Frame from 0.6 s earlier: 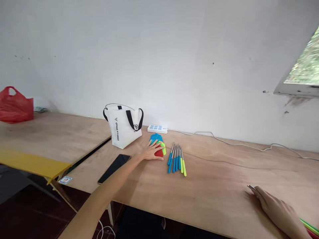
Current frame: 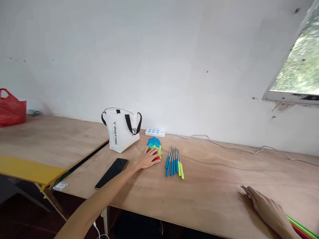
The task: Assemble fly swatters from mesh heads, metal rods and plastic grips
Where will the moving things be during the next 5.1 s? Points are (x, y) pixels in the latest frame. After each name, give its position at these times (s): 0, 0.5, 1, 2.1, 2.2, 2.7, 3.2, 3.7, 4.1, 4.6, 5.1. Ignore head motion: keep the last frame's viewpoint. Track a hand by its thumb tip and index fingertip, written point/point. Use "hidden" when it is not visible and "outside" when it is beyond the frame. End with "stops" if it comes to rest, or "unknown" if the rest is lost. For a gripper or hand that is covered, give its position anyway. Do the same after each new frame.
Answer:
red plastic grip: (301, 232) (200, 168) (184, 173) (194, 167) (194, 167) (188, 164) (185, 182) (184, 202) (181, 215) (205, 174) (204, 170)
green plastic grip: (302, 228) (203, 168) (187, 174) (196, 171) (197, 169) (190, 168) (188, 182) (188, 203) (187, 224) (200, 190) (208, 171)
lime yellow plastic grip: (303, 226) (205, 169) (190, 175) (198, 174) (198, 173) (191, 171) (191, 184) (188, 190) (187, 208) (207, 164) (213, 172)
small bunch of metal rods: (245, 189) (208, 147) (185, 155) (200, 150) (200, 151) (192, 151) (193, 156) (177, 162) (169, 166) (172, 161) (168, 155)
left hand: (161, 161)/(163, 155) (171, 157)/(170, 153) (182, 162)/(181, 163) (203, 167)/(200, 175) (201, 166)/(199, 175) (194, 165)/(192, 174) (184, 171)/(176, 158) (183, 156)/(182, 165) (168, 143)/(167, 151) (177, 159)/(176, 165) (172, 157)/(173, 164)
right hand: (249, 195)/(243, 193) (205, 143)/(204, 148) (183, 148)/(183, 149) (197, 144)/(197, 147) (196, 144)/(197, 148) (188, 144)/(190, 147) (187, 165)/(185, 173) (180, 182)/(179, 192) (178, 195)/(173, 205) (200, 161)/(201, 163) (183, 166)/(182, 163)

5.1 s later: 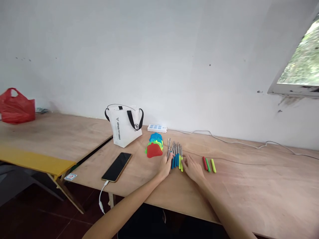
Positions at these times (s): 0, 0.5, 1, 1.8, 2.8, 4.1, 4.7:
bunch of lime yellow and blue grips: (180, 163) (183, 163) (192, 169) (190, 156) (187, 170) (191, 182) (216, 170)
small bunch of metal rods: (169, 149) (170, 152) (171, 151) (172, 157) (170, 163) stops
left hand: (173, 152)/(174, 158) (175, 148)/(174, 153) (177, 145)/(177, 146) (179, 157)/(177, 156) (192, 144)/(192, 144) (187, 145)/(188, 155) (174, 140)/(173, 145)
right hand: (184, 161)/(183, 158) (180, 159)/(182, 156) (185, 162)/(186, 156) (190, 159)/(189, 155) (183, 164)/(180, 158) (185, 169)/(182, 176) (211, 161)/(210, 171)

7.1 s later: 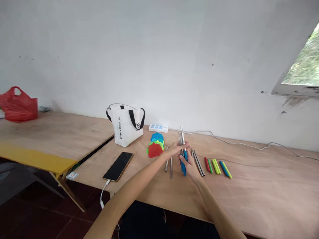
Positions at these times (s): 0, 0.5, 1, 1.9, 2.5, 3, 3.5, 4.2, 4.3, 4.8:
bunch of blue plastic grips: (184, 165) (182, 174) (183, 177) (186, 189) (199, 204) (222, 183) (235, 166) (233, 166) (234, 168) (229, 162)
bunch of metal rods: (181, 139) (181, 151) (186, 154) (185, 156) (201, 164) (178, 151) (186, 165) (189, 158) (188, 158) (184, 159)
left hand: (189, 145)/(187, 146) (190, 153)/(195, 155) (197, 158)/(200, 154) (192, 151)/(190, 160) (202, 156)/(203, 159) (184, 135)/(182, 143) (187, 152)/(186, 146) (205, 164)/(202, 162) (204, 163)/(199, 159) (216, 171)/(214, 165)
right hand: (179, 154)/(180, 148) (177, 170)/(174, 172) (180, 174)/(181, 177) (183, 179)/(177, 186) (195, 193)/(185, 199) (216, 174)/(209, 179) (232, 165)/(232, 167) (229, 166)/(230, 168) (230, 167)/(230, 168) (225, 162)/(226, 160)

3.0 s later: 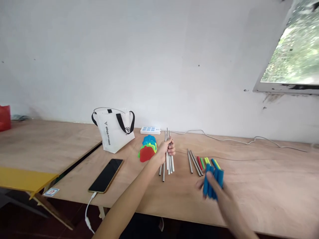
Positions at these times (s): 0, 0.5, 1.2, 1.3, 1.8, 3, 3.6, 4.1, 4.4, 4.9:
red plastic grip: (199, 163) (199, 163) (199, 163) (199, 163) hidden (193, 159) (191, 159) stops
green plastic grip: (203, 164) (203, 164) (203, 164) (203, 164) hidden (196, 159) stops
bunch of blue plastic grips: (213, 182) (224, 162) (223, 163) (224, 164) (219, 159) (203, 164) (203, 164) (204, 165) (206, 165) (197, 158)
bunch of metal rods: (169, 153) (180, 166) (182, 159) (180, 159) (177, 160) stops
left hand: (175, 136)/(173, 144) (180, 153)/(179, 147) (198, 163)/(195, 161) (196, 163)/(192, 159) (208, 169)/(206, 163) (208, 169)/(205, 165) (209, 170)/(203, 165) (210, 172)/(205, 163) (205, 170)/(204, 161) (202, 166)/(201, 161)
right hand: (207, 173)/(201, 178) (224, 162)/(224, 164) (221, 163)/(222, 165) (221, 163)/(222, 164) (216, 159)/(217, 157) (219, 164)/(219, 165) (213, 162)/(215, 165) (206, 163)/(208, 166) (211, 161)/(209, 161) (211, 163)/(211, 162)

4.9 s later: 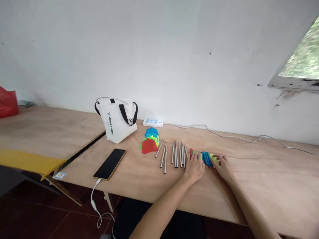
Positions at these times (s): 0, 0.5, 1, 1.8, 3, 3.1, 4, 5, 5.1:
red plastic grip: (191, 153) (188, 150) (191, 150) (213, 151) (210, 159) stops
green plastic grip: (195, 153) (194, 152) (193, 151) hidden (217, 165) stops
bunch of lime yellow and blue grips: (215, 160) (214, 161) (211, 161) (205, 159) stops
bunch of metal rods: (178, 154) (178, 154) (178, 154) (178, 154) (177, 154) (177, 154) (174, 148) (173, 146) (173, 145)
small bunch of metal rods: (163, 154) (163, 154) (163, 154) (163, 154) (171, 148) (171, 148) (169, 145) (168, 143) (168, 143)
left hand: (202, 162)/(202, 157) (196, 158)/(197, 154) (193, 156)/(194, 150) (213, 163)/(214, 150) (182, 170)/(179, 152) (182, 173)/(180, 153) (181, 159)/(180, 150) (183, 157)/(182, 149) (183, 157)/(182, 149)
right hand: (212, 159)/(212, 158) (211, 155)/(209, 156) (210, 156)/(209, 155) (214, 152)/(208, 155) (188, 170)/(184, 159) (186, 172)/(183, 158) (180, 162)/(177, 159) (184, 157)/(179, 152) (184, 157)/(179, 152)

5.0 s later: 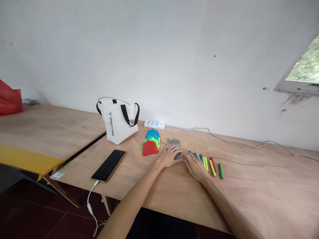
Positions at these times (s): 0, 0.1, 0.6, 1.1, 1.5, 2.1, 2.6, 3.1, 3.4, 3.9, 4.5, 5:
right hand: (186, 161)/(180, 155) (186, 161)/(180, 155) (188, 161)/(181, 156) (176, 141)/(177, 138) (174, 141)/(175, 138) (174, 140)/(176, 137) (171, 140)/(172, 137) (169, 140)/(170, 137) (170, 140)/(171, 137) (170, 141)/(170, 138) (176, 141)/(177, 138) (175, 140)/(176, 137)

